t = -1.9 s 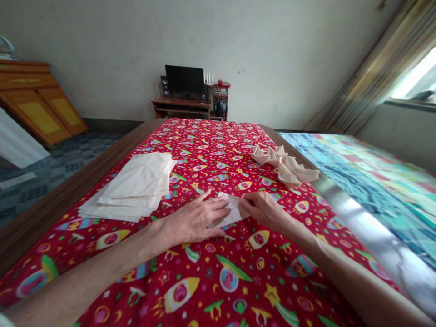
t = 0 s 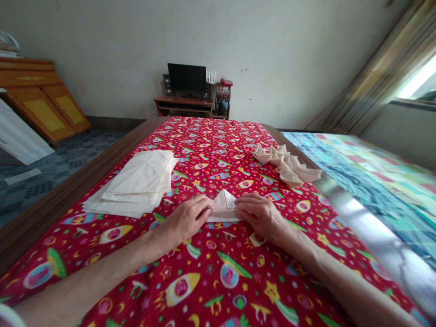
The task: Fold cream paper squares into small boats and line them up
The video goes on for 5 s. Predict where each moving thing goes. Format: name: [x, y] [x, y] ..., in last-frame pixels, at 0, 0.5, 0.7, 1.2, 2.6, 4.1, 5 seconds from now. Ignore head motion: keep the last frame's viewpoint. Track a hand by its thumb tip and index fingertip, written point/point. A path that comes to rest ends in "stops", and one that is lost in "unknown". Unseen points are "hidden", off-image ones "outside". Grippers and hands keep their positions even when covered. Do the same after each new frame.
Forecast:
left hand: [209, 210]/[214, 212] [210, 204]/[208, 211] [208, 203]/[206, 209] [209, 202]/[210, 199] [217, 227]/[225, 210] [228, 199]/[217, 209] [217, 197]/[222, 178]
right hand: [239, 212]/[234, 214] [239, 206]/[244, 212] [239, 204]/[245, 212] [238, 204]/[247, 210] [239, 237]/[231, 210] [231, 221]/[225, 204] [251, 188]/[248, 182]

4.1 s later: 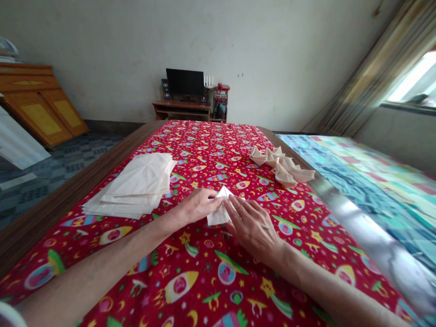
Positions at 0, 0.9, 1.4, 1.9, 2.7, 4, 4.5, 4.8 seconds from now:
cream folded paper: [220, 208] [225, 202] [225, 206] [222, 204] [220, 201] [225, 200] stops
left hand: [225, 199]/[214, 209] [214, 197]/[219, 179] [221, 218]/[224, 210] [213, 217]/[215, 218] [206, 205]/[201, 212] [220, 224]/[230, 210] stops
right hand: [228, 221]/[222, 204] [247, 188]/[244, 183] [236, 217]/[231, 205] [239, 216]/[229, 213] [235, 197]/[239, 202] [239, 197]/[243, 202] [226, 223]/[214, 212] [229, 235]/[223, 205]

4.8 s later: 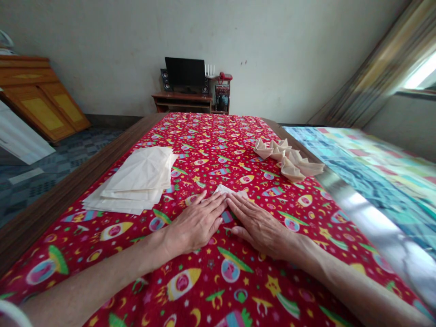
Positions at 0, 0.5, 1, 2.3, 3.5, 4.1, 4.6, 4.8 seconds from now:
cream folded paper: [228, 193] [224, 197] [221, 197] [218, 193] [227, 189] [226, 199] [229, 203] [230, 204]
left hand: [222, 220]/[231, 204] [206, 221]/[218, 207] [203, 211]/[208, 206] [210, 184]/[215, 193] [226, 190]/[232, 181] [218, 193]/[224, 194] [223, 205]/[228, 200] [223, 208]/[231, 205]
right hand: [232, 231]/[226, 200] [245, 217]/[236, 199] [240, 204]/[232, 196] [232, 198]/[224, 196] [231, 190]/[230, 178] [236, 196]/[232, 198] [235, 199]/[231, 198] [237, 200]/[233, 201]

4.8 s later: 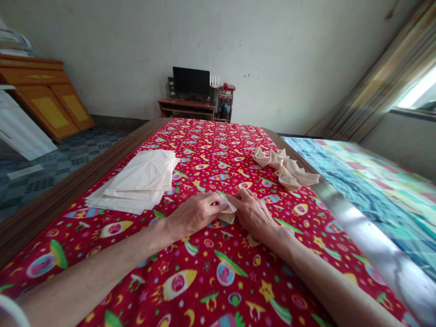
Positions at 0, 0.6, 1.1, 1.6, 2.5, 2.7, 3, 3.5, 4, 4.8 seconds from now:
left hand: [221, 212]/[229, 209] [216, 215]/[220, 210] [215, 216]/[225, 200] [216, 212]/[217, 214] [215, 203]/[211, 208] [214, 203]/[209, 208] [217, 203]/[210, 207] [218, 203]/[209, 208] [215, 203]/[207, 205] [204, 217]/[227, 206]
right hand: [235, 205]/[231, 206] [234, 214]/[228, 213] [233, 214]/[227, 215] [234, 213]/[229, 213] [233, 205]/[240, 215] [233, 203]/[239, 211] [232, 203]/[238, 210] [232, 204]/[238, 209] [230, 204]/[237, 209] [230, 207]/[229, 208]

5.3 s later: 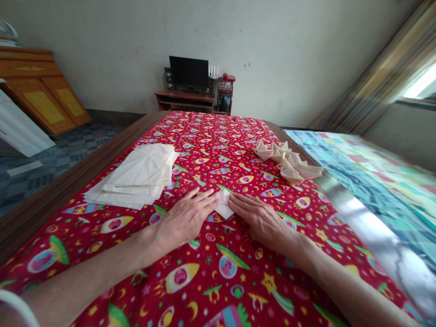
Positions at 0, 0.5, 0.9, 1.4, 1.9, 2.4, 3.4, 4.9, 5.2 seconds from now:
cream folded paper: [223, 204] [224, 203] [226, 203] [227, 201] [224, 190] [227, 200] [231, 210] [228, 209] [228, 204]
left hand: [202, 213]/[222, 204] [198, 206]/[211, 202] [218, 195]/[212, 201] [230, 194]/[223, 193] [218, 191]/[217, 184] [217, 202]/[222, 199] [226, 212]/[226, 210] [221, 221]/[226, 220] [222, 214]/[223, 215]
right hand: [249, 219]/[225, 203] [254, 218]/[231, 206] [243, 211]/[231, 208] [233, 194]/[233, 196] [233, 191]/[232, 192] [235, 196]/[225, 195] [252, 222]/[226, 217] [237, 223]/[228, 217] [241, 215]/[231, 215]

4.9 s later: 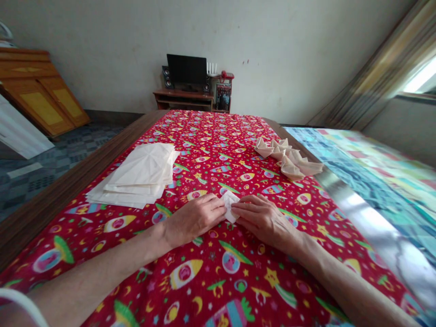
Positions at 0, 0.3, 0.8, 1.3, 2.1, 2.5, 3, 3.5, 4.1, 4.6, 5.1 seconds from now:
cream folded paper: [230, 206] [230, 201] [228, 200] [228, 199] [230, 199] [232, 199] [230, 200] [224, 199] [222, 181] [226, 177] [226, 179]
left hand: [223, 218]/[228, 217] [224, 212]/[225, 213] [220, 200]/[216, 206] [219, 200]/[214, 203] [220, 214]/[231, 207] [218, 213]/[233, 206] [206, 216]/[222, 205] [213, 198]/[219, 201] [224, 186]/[220, 180] [227, 177]/[227, 177] [226, 179]/[229, 178]
right hand: [239, 220]/[230, 214] [243, 213]/[233, 212] [239, 200]/[241, 207] [236, 197]/[242, 203] [237, 206]/[238, 209] [241, 211]/[235, 214] [247, 213]/[243, 215] [232, 203]/[230, 203] [229, 187]/[229, 190] [230, 182]/[229, 185] [231, 180]/[231, 183]

